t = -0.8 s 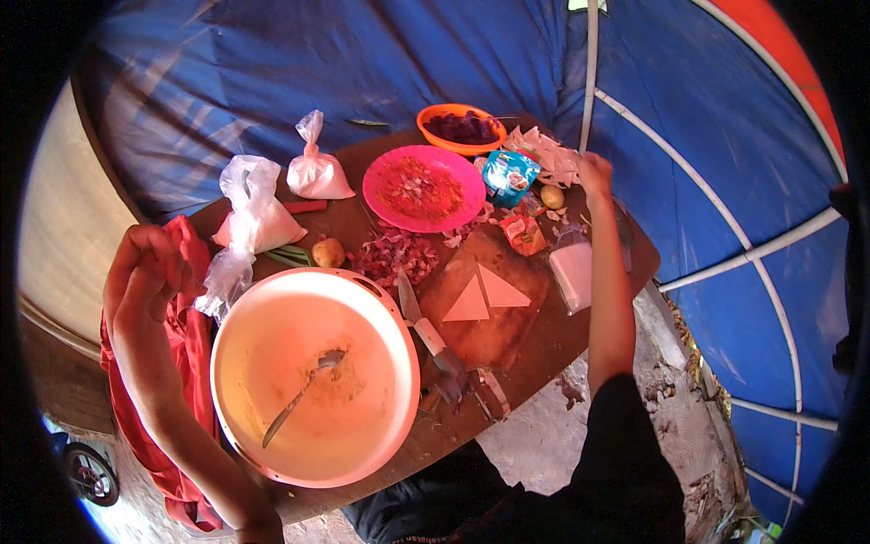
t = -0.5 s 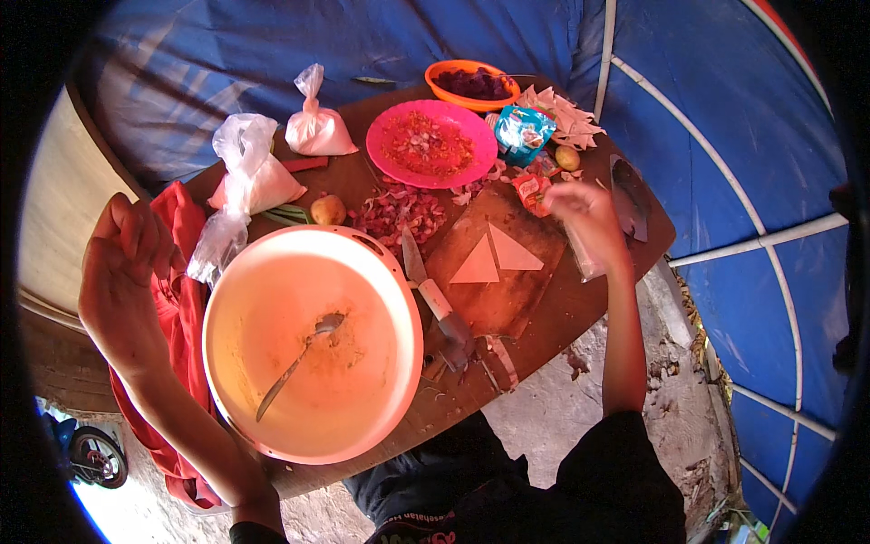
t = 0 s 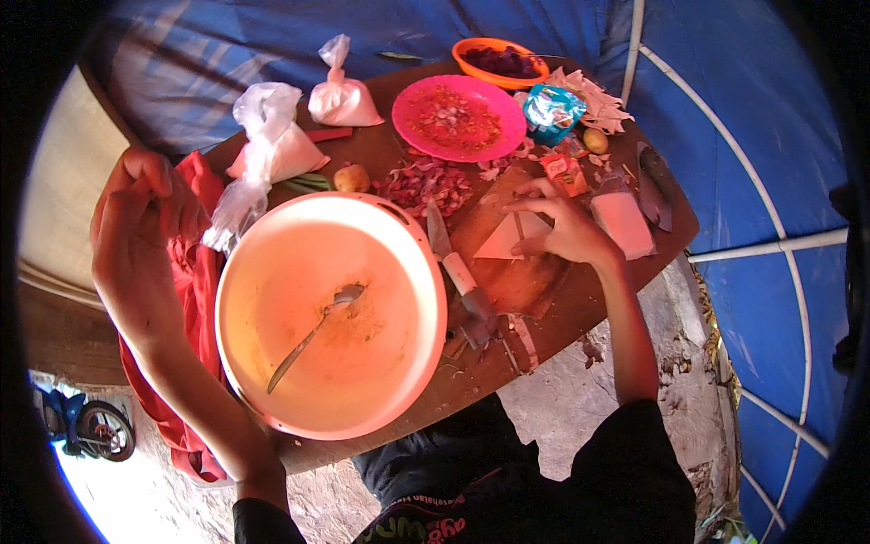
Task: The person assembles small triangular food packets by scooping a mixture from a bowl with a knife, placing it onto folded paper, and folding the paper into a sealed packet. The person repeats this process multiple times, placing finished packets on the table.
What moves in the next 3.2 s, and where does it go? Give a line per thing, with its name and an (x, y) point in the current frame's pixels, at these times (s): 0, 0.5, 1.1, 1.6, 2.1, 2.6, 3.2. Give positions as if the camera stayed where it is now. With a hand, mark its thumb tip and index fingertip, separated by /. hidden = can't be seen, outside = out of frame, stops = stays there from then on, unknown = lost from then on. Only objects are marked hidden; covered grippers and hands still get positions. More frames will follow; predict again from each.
triangular folded paper wrapper: (500, 242) (411, 172) (168, 209) (216, 151) (237, 205) (247, 182) (190, 155)
knife with white and gray handle: (457, 269) (457, 269) (504, 243) (541, 222) (430, 317) (402, 315) (445, 80)
left hand: (133, 173)/(158, 194) (263, 174)/(276, 142) (184, 150)/(212, 147) (222, 151)/(238, 149) (271, 140)/(290, 164) (274, 138)/(295, 152) (211, 138)/(230, 121)
right hand: (517, 252)/(515, 212) (481, 150)/(490, 139) (474, 302)/(494, 279) (563, 258)/(567, 232) (454, 318)/(449, 290) (419, 317)/(417, 294) (508, 74)/(457, 82)

